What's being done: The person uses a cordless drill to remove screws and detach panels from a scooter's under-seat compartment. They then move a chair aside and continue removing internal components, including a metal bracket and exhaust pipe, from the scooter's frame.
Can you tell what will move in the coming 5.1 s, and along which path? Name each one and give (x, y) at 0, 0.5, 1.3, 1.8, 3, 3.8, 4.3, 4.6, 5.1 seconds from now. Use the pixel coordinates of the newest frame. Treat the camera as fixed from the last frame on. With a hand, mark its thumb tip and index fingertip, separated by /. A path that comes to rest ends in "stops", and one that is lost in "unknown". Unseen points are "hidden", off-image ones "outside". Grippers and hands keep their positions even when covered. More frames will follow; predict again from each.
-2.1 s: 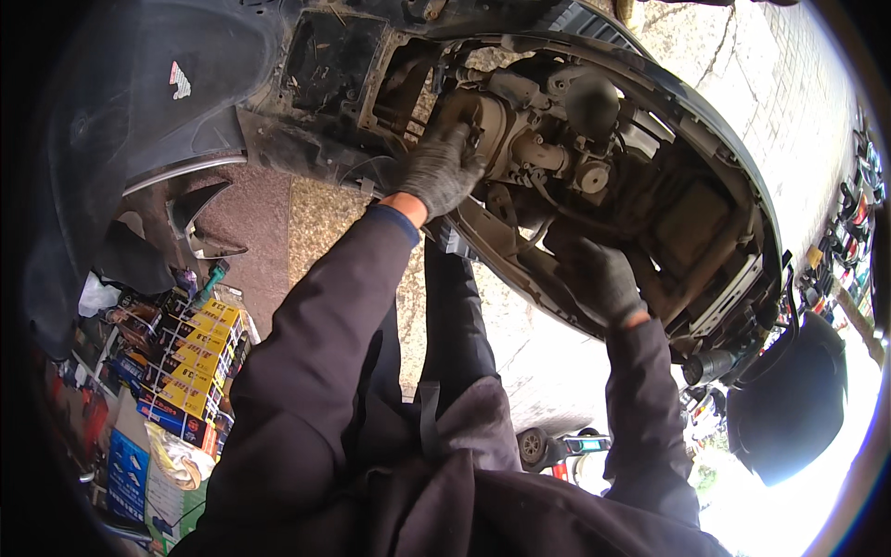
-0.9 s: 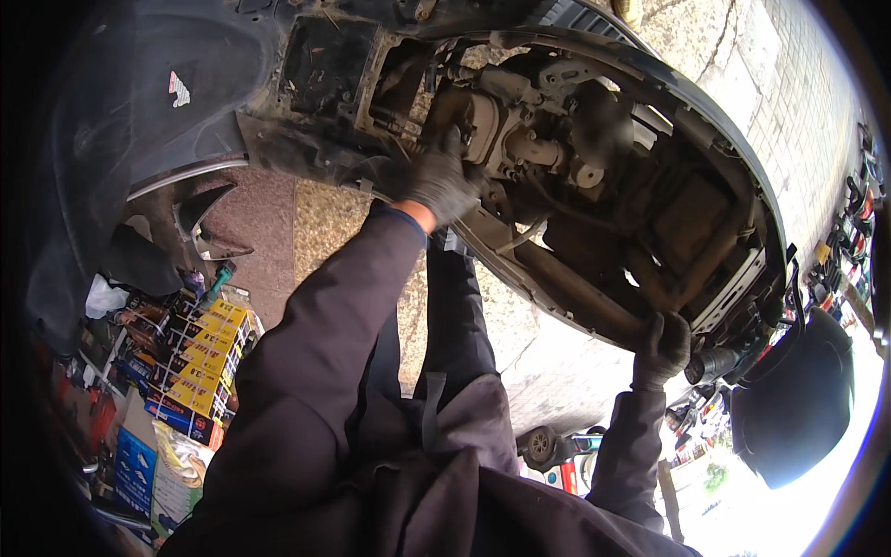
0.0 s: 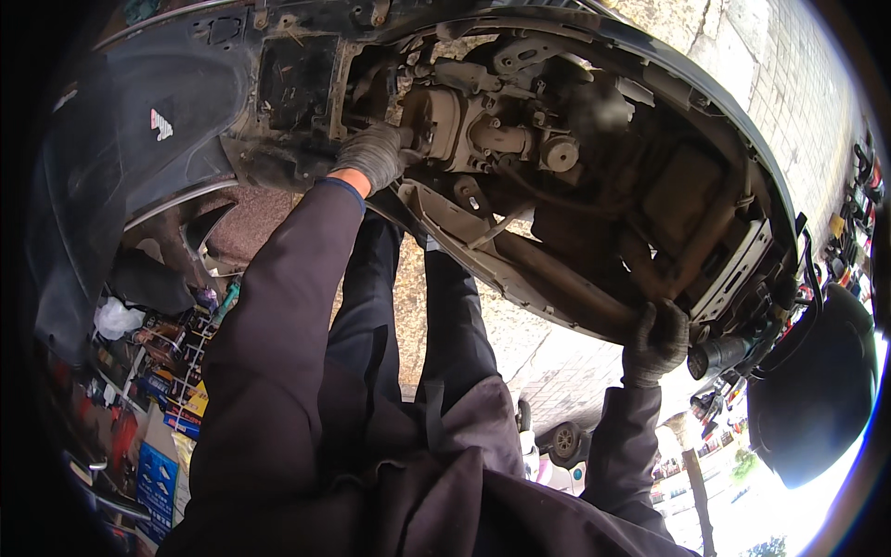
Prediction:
left hand: (412, 158)/(402, 144) (427, 158)/(413, 113) (335, 206)/(329, 195) (320, 215)/(312, 192) (337, 213)/(322, 187) (365, 257)/(351, 231) (356, 248)/(342, 222) (330, 267)/(313, 244) (306, 348)/(287, 328)
right hand: (653, 307)/(660, 303) (651, 306)/(659, 303) (651, 306)/(659, 303) (651, 308)/(661, 306) (668, 311)/(675, 310) (658, 290)/(670, 292) (659, 290)/(669, 292) (655, 284)/(665, 287) (556, 386)/(567, 378)

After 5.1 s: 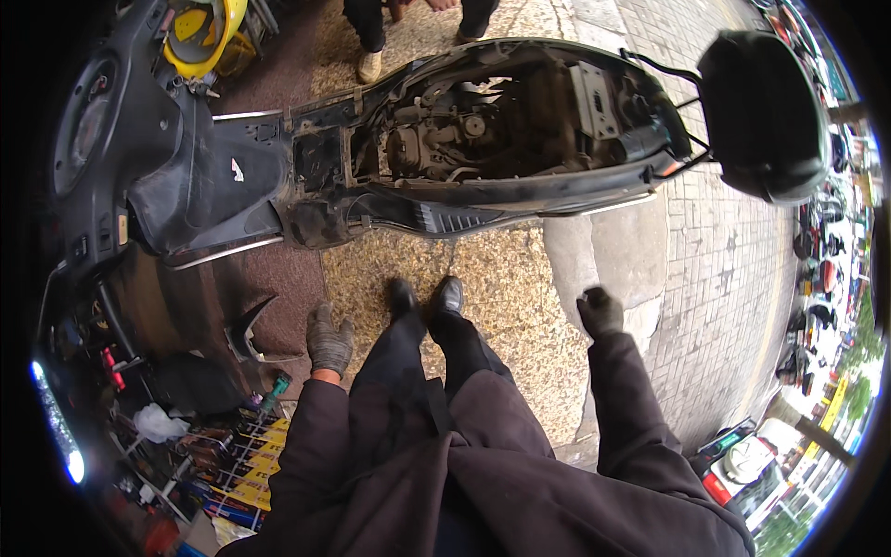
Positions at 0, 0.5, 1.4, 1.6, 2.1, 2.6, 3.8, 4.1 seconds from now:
left hand: (345, 319)/(328, 303) (317, 361)/(306, 348) (398, 367)/(388, 353) (380, 373)/(368, 359) (380, 340)/(366, 324) (357, 341)/(339, 335) (525, 471)/(522, 468) (538, 471)/(535, 468)
right hand: (577, 301)/(585, 295) (539, 420)/(542, 418) (584, 435)/(584, 435) (596, 420)/(596, 419) (595, 402)/(594, 402) (652, 193)/(645, 193) (327, 370)/(330, 360) (334, 380)/(338, 372)

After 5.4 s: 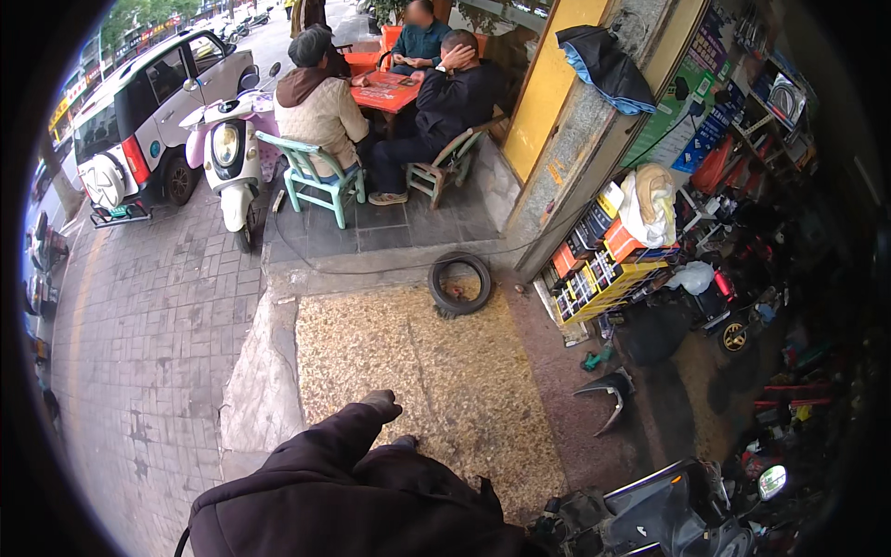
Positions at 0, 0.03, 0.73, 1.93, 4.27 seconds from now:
left hand: (400, 409)/(391, 403) (400, 406)/(390, 401) (388, 391)/(378, 388) (442, 410)/(429, 408) (421, 368)/(417, 362)
right hand: (624, 487)/(616, 485) (624, 487)/(616, 484) (613, 472)/(604, 469) (597, 453)/(588, 453) (530, 501)/(530, 504)

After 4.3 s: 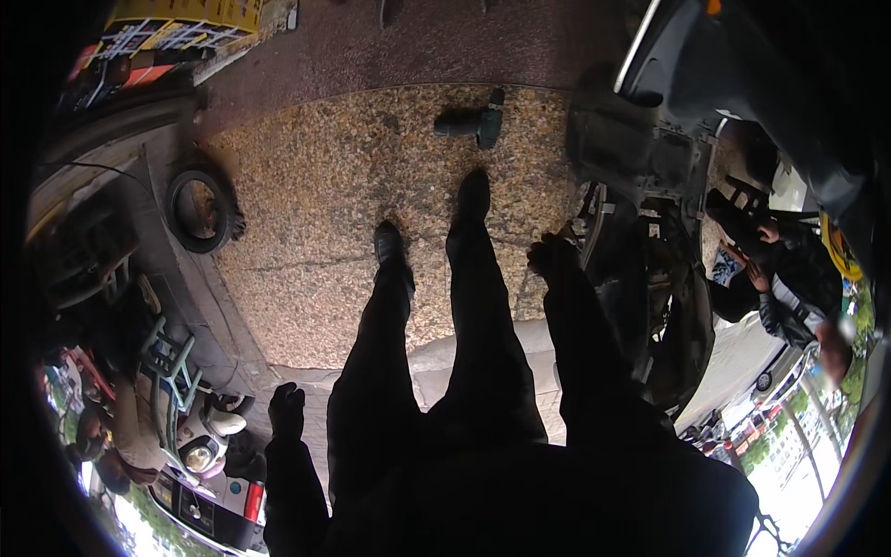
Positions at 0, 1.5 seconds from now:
left hand: (300, 395)/(295, 389) (443, 331)/(438, 340)
right hand: (546, 233)/(550, 242) (572, 414)/(571, 417)

